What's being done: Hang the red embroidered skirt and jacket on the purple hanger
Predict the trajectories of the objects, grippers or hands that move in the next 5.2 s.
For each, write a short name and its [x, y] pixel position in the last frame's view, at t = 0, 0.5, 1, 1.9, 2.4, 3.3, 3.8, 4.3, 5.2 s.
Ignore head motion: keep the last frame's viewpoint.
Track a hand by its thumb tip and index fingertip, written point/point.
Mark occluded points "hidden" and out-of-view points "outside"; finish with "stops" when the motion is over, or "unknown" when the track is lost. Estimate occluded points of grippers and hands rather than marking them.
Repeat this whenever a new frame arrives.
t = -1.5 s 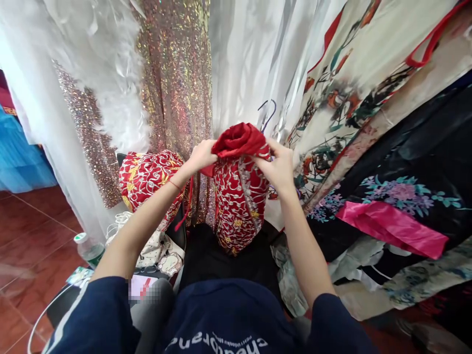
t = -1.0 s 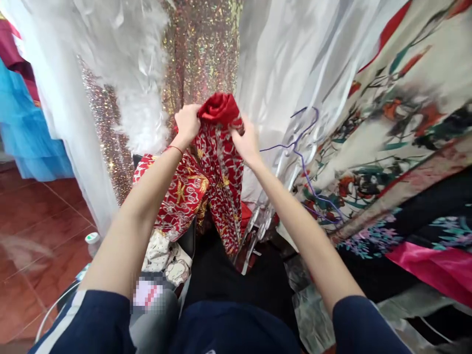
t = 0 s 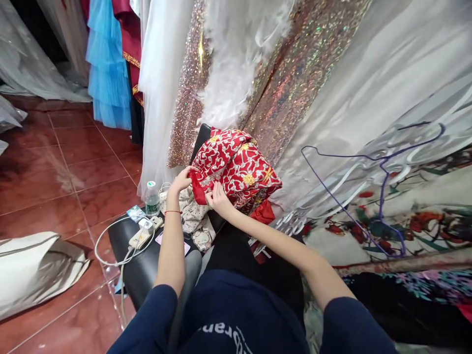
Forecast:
red embroidered skirt: [229, 169] [220, 157] [228, 151] [294, 202] [340, 237] [312, 218] [317, 223] [332, 240] [351, 238]
left hand: [195, 179]/[199, 171] [198, 180]/[200, 186] [259, 194]/[234, 175] [304, 188]/[311, 171] [370, 217]/[372, 201] [323, 166]/[314, 167] [324, 176]/[328, 167] [340, 201]/[325, 192] [350, 212]/[330, 206]
right hand: [210, 195]/[210, 196] [206, 162]/[209, 169] [228, 145]/[226, 142] unknown

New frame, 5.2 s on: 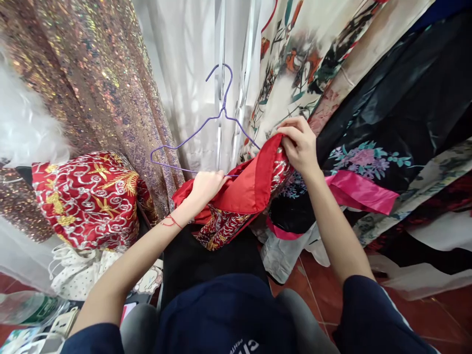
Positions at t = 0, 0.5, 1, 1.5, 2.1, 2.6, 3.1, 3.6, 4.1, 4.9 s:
red embroidered skirt: [236, 202] [234, 198] [227, 194] [209, 185] [218, 182] [214, 182] [212, 180] [216, 176] [216, 176] [215, 172]
left hand: [228, 179]/[218, 181] [211, 178]/[200, 167] [163, 155]/[168, 164] unknown
right hand: [280, 133]/[271, 134] [251, 138]/[249, 143] [246, 145]/[244, 149] [243, 148]/[243, 152] [250, 150]/[249, 153] [244, 167]/[242, 153] [202, 147]/[198, 153] [198, 139]/[198, 144] [198, 141]/[188, 144] [178, 90]/[180, 91]

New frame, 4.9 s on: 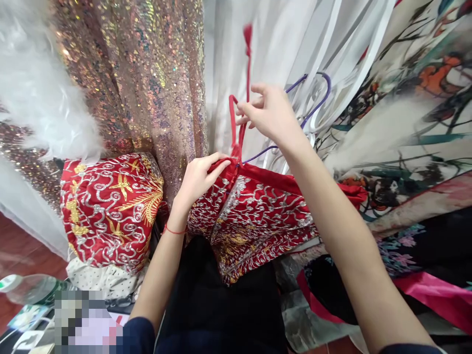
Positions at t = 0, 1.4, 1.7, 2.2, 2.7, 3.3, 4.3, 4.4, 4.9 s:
red embroidered skirt: [258, 216] [267, 208] [271, 208] [267, 210] [262, 207] [248, 201] [270, 204] stops
left hand: [227, 163]/[230, 163] [202, 206]/[205, 202] [212, 224]/[213, 225] [217, 228]/[220, 228] [214, 179]/[206, 176] [186, 141]/[185, 148] [223, 193]/[223, 195] [221, 210]/[222, 210] [220, 226]/[222, 226]
right hand: [236, 97]/[236, 97] [215, 217]/[210, 226] [214, 218]/[209, 226] [232, 170]/[220, 170] [347, 195]/[347, 196] [341, 152]/[324, 161] [246, 202]/[241, 201] [237, 203]/[231, 200] [227, 203]/[223, 205]

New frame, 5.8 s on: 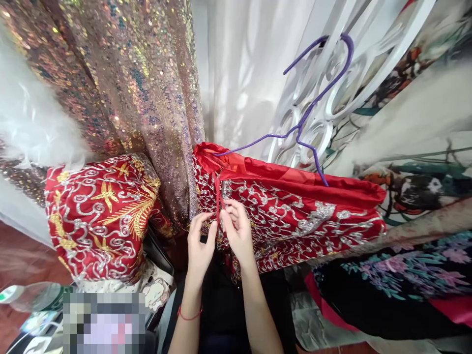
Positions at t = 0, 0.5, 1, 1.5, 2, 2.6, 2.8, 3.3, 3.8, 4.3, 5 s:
left hand: [214, 224]/[214, 217] [208, 229]/[210, 225] [209, 226]/[217, 215] [214, 211]/[215, 201] [203, 210]/[193, 198] [209, 219]/[209, 212] [202, 219]/[205, 212] [205, 223]/[202, 217] [190, 181]/[196, 193] [211, 177]/[210, 173] [200, 185]/[208, 184]
right hand: [223, 213]/[223, 204] [205, 218]/[205, 220] [209, 211]/[214, 216] [220, 210]/[217, 212] [207, 216]/[202, 212] [210, 216]/[202, 219] [211, 217]/[202, 221] [224, 215]/[223, 213] [235, 211]/[231, 219] [221, 190]/[223, 185] [235, 186]/[231, 192]

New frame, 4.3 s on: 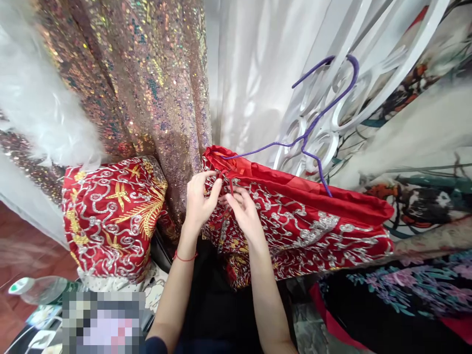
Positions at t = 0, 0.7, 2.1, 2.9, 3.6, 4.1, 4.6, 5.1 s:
red embroidered skirt: [284, 221] [283, 222] [282, 227] [281, 219] [252, 207] [257, 209] [274, 222] [274, 215]
left hand: [217, 182]/[217, 178] [207, 189]/[214, 189] [215, 178]/[215, 184] [204, 157]/[208, 151] [215, 160]/[214, 166] [211, 167]/[214, 168] [204, 179]/[214, 170] [207, 161]/[206, 161]
right hand: [227, 195]/[229, 190] [241, 191]/[236, 197] [239, 183]/[233, 182] [253, 208]/[248, 206] [306, 199]/[325, 198] [305, 202]/[324, 201] [355, 217]/[381, 196] [367, 193]/[363, 197]

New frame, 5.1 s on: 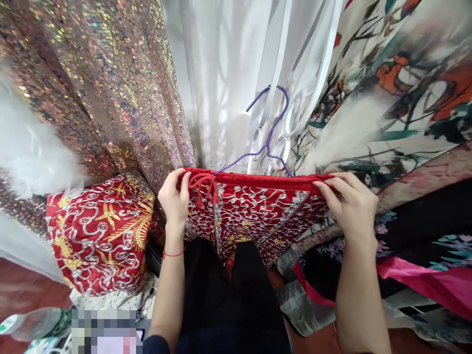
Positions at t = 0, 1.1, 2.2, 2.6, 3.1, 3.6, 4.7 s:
red embroidered skirt: [251, 211] [264, 209] [270, 210] [264, 213] [260, 211] [259, 212] [263, 213]
left hand: [188, 174]/[187, 173] [191, 194]/[193, 186] [215, 211]/[226, 204] [209, 196]/[203, 190] [190, 190]/[193, 199] [204, 189]/[201, 187] [208, 196]/[205, 194]
right hand: [316, 184]/[316, 187] [291, 186]/[298, 191] [234, 205]/[239, 194] [233, 205]/[231, 208] [247, 201]/[245, 201] [249, 202]/[245, 200] [217, 194]/[213, 189]

